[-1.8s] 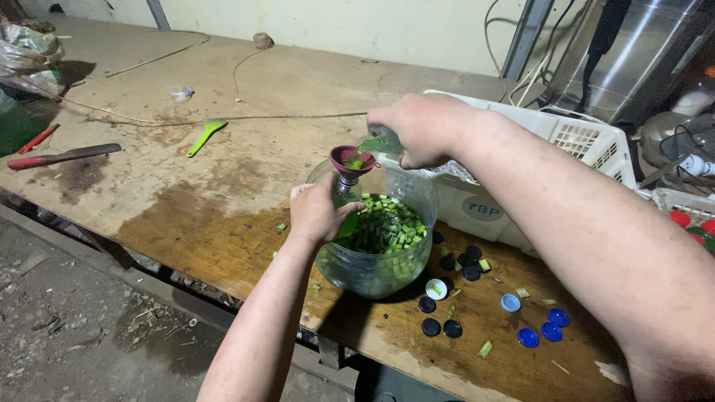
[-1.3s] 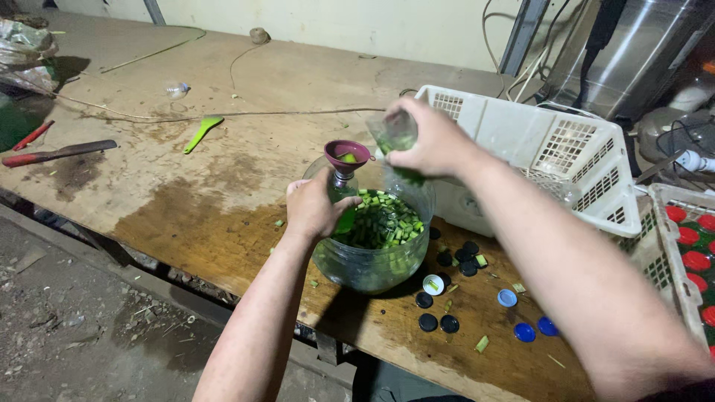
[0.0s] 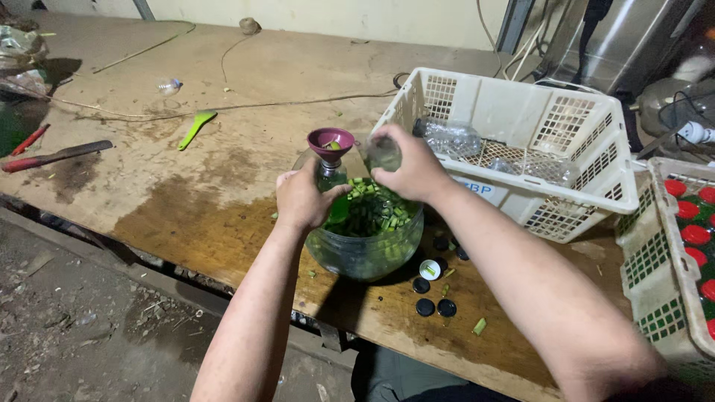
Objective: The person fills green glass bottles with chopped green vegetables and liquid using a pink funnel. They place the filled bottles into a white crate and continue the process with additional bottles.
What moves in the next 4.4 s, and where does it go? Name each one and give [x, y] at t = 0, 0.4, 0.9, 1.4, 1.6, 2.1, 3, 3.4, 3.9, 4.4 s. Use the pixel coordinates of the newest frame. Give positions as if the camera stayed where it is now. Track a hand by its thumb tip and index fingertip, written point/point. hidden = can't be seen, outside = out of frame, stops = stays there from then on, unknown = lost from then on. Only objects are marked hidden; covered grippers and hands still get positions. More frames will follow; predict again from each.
clear plastic cup: [385, 155] [381, 131] [369, 140] [368, 138] [368, 137] [367, 138] [374, 178] [385, 231] [390, 236] [379, 191]
right hand: [372, 171]/[374, 136] [388, 144]/[364, 110] [376, 129]/[353, 129] [379, 124]/[357, 126] [378, 121]/[357, 126] [376, 123]/[353, 127] [370, 200]/[369, 163] [373, 238]/[388, 216] [372, 245]/[372, 230] [372, 195]/[378, 160]

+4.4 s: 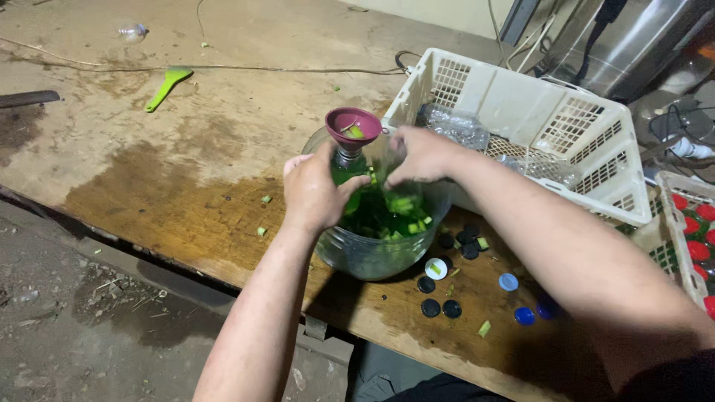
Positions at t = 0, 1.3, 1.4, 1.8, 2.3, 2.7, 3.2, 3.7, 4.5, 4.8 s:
clear bottle of green liquid: [349, 181] [354, 183] [354, 183] [353, 183] [352, 180] [349, 180] [350, 180] [352, 180] [371, 183] [372, 179]
pink funnel: [353, 127] [361, 132] [360, 132] [360, 132] [356, 129] [352, 128] [357, 129] [407, 121] hidden hidden
clear plastic cup: [401, 184] [395, 93] [395, 91] [395, 88] [415, 137] [400, 201] [423, 222] stops
left hand: [367, 182]/[344, 143] [372, 185]/[349, 148] [371, 185]/[349, 149] [371, 186]/[349, 148] [371, 182]/[347, 148] [370, 181]/[346, 147] [372, 183]/[348, 147] [371, 186]/[345, 148] [375, 196]/[373, 173] [368, 194]/[380, 164]
right hand: [391, 187]/[397, 148] [409, 116]/[390, 45] [409, 117]/[392, 46] [410, 108]/[389, 41] [411, 163]/[416, 98] [409, 230]/[396, 182] [380, 167]/[386, 99] [406, 145]/[413, 135] [398, 190]/[404, 161] [408, 186]/[409, 163]

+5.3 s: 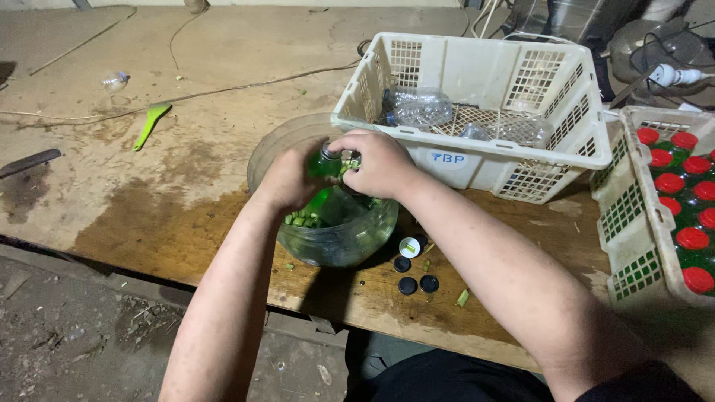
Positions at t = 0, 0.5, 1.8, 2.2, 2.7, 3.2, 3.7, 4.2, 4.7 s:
clear bottle of green liquid: [320, 176] [327, 196] [329, 188] [330, 178] [326, 174] [317, 152] [285, 146] [292, 151] [291, 152]
pink funnel: hidden hidden [354, 175] [354, 175] [354, 175] [354, 175] [354, 175] [371, 191] [385, 204]
left hand: [335, 182]/[327, 137] [332, 196]/[320, 122] [323, 206]/[327, 159] [324, 199]/[323, 148] [324, 197]/[319, 149] [319, 181]/[299, 146] [304, 168]/[267, 139] [308, 175]/[269, 147] [307, 177]/[268, 150]
right hand: [347, 173]/[332, 151] [350, 176]/[338, 170] [329, 158]/[344, 175] [318, 127]/[335, 162] [336, 156]/[337, 145] [333, 114]/[336, 113] [346, 144]/[328, 136] [374, 177]/[365, 179] [361, 196]/[372, 199]

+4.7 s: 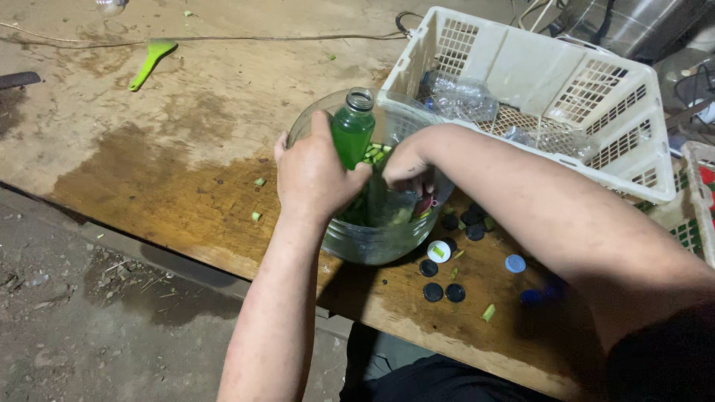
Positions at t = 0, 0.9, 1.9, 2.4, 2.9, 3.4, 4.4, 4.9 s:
clear bottle of green liquid: [351, 134] [337, 125] [342, 133] [344, 134] [344, 136] [354, 145] [359, 151] [368, 162]
pink funnel: [423, 204] [404, 145] [418, 124] [426, 122] [419, 133] [422, 132] [423, 136] [415, 129]
left hand: [363, 166]/[325, 127] [358, 153]/[315, 121] [359, 160]/[318, 125] [360, 163]/[320, 127] [360, 163]/[321, 126] [365, 174]/[332, 133] [372, 174]/[352, 120] [377, 185]/[375, 132]
right hand: [401, 192]/[410, 196] [416, 158]/[420, 140] [422, 111]/[436, 86] [428, 106]/[434, 82] [415, 133]/[416, 109] [423, 125]/[420, 109] [426, 133]/[421, 113] [431, 134]/[432, 108]

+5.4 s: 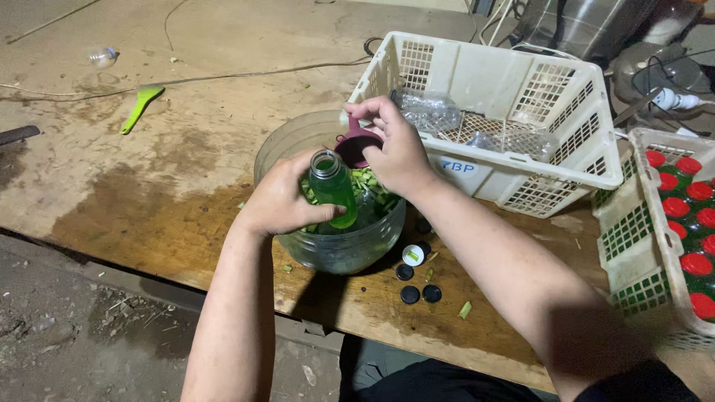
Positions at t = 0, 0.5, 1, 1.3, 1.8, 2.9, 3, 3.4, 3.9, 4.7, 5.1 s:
pink funnel: [357, 144] [358, 148] [359, 152] [356, 148] [346, 141] [351, 146] [351, 146] [346, 152] [363, 133] [349, 158] [346, 159]
right hand: [366, 147]/[358, 114] [362, 142]/[355, 130] [362, 145]/[357, 131] [370, 147]/[356, 119] [354, 148]/[355, 110] [355, 170]/[353, 118] [353, 170]/[351, 126] [364, 138]/[359, 119] [376, 110]/[387, 88] [337, 148]/[361, 140] [341, 148]/[364, 141]

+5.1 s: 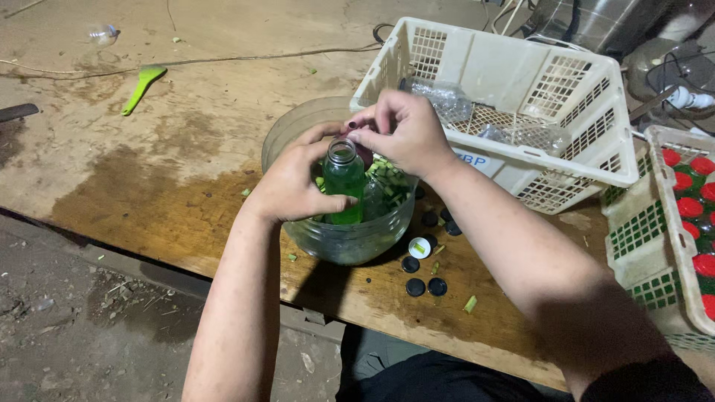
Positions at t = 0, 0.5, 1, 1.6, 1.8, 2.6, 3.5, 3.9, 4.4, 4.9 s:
clear bottle of green liquid: [344, 182] [343, 181] [344, 183] [338, 179] [340, 179] [341, 183] [342, 184] [337, 180] [330, 167] [324, 163]
pink funnel: [359, 145] [358, 145] [358, 146] [395, 111] [400, 111] [376, 89] [350, 126] [334, 128] [324, 112] [321, 107]
clear plastic cup: [373, 198] [373, 198] [373, 198] [373, 198] [373, 198] [373, 198] [373, 198] [373, 198] [372, 196] [352, 192]
left hand: [348, 205]/[354, 147] [350, 203]/[352, 150] [348, 205]/[352, 147] [347, 198]/[346, 151] [348, 198]/[350, 142] [351, 200]/[346, 159] [349, 199]/[348, 152] [349, 192]/[342, 150] [348, 172]/[326, 135] [341, 169]/[318, 128]
right hand: [353, 133]/[378, 126] [359, 136]/[374, 119] [360, 141]/[365, 78] [415, 91]/[400, 76] [416, 94]/[405, 78] [399, 101]/[394, 94] [357, 163]/[356, 137] [392, 104]/[381, 77] [373, 193]/[360, 180] [370, 206]/[359, 185]

